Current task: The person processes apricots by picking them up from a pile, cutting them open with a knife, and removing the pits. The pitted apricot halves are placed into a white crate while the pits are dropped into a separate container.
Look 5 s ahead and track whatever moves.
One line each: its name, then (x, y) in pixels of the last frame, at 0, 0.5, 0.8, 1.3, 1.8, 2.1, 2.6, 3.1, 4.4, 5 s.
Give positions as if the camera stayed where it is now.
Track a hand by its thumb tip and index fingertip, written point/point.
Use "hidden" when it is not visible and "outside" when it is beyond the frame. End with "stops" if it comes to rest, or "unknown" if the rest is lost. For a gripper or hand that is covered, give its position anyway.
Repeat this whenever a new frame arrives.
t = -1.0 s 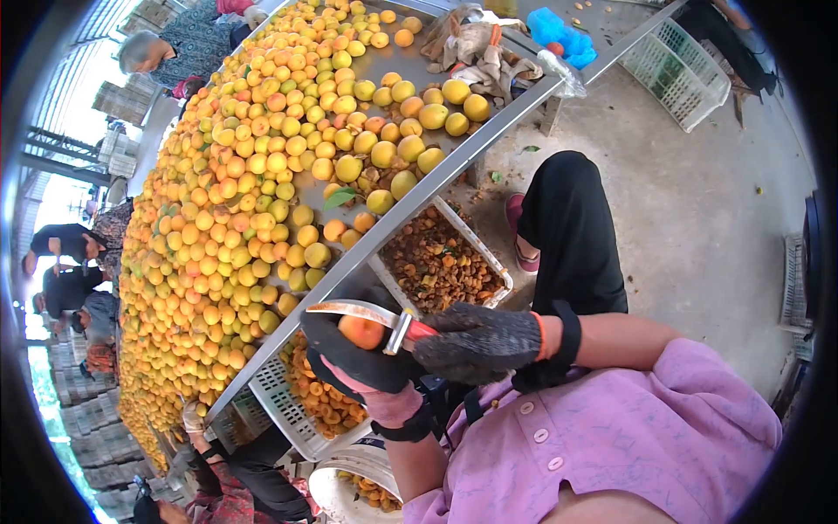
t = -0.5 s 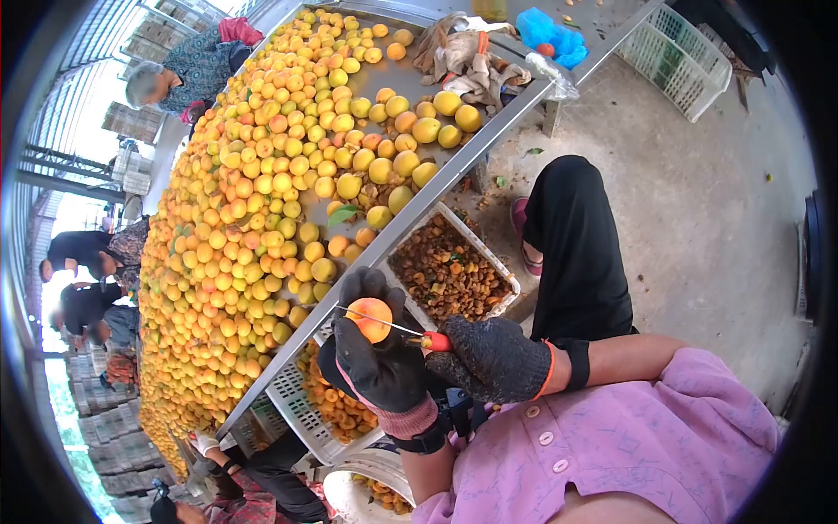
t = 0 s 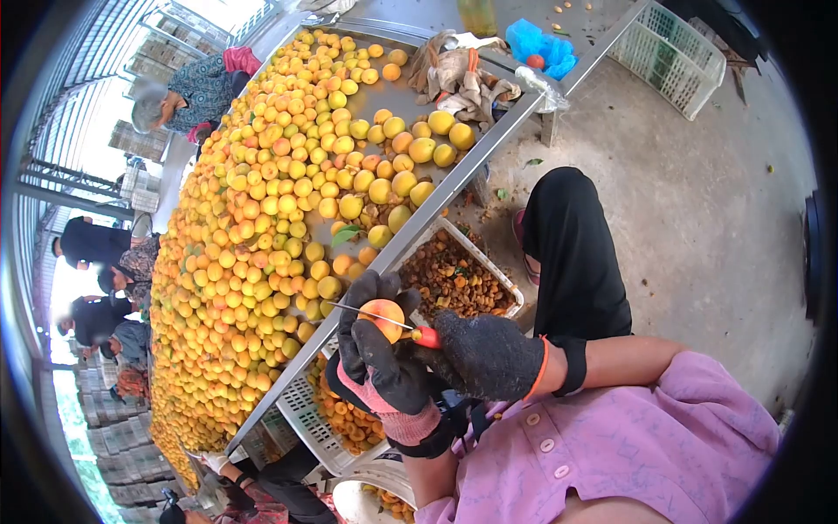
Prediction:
red-handled curved knife: (409, 330) (413, 318) (393, 308) (345, 274) (349, 190) (305, 197) (302, 221) (321, 168) (376, 193) (363, 147)
orange apricot: (381, 321) (384, 309) (369, 302) (314, 275) (291, 242) (324, 240) (305, 245) (307, 240) (321, 230) (257, 356)
left hand: (357, 325)/(363, 286) (400, 309)/(361, 281) (370, 305)/(372, 285) (319, 264)/(315, 249) (272, 242)/(288, 225) (328, 251)/(324, 235) (303, 247)/(309, 228) (297, 230)/(308, 221) (305, 222)/(317, 218) (237, 346)/(254, 339)
right hand: (433, 362)/(429, 340) (436, 349)/(428, 333) (415, 341)/(408, 309) (366, 290)/(372, 279) (350, 234)/(347, 210) (305, 226)/(305, 211) (311, 246)/(312, 226) (313, 201)/(317, 198) (336, 206)/(340, 201) (343, 182)/(354, 180)

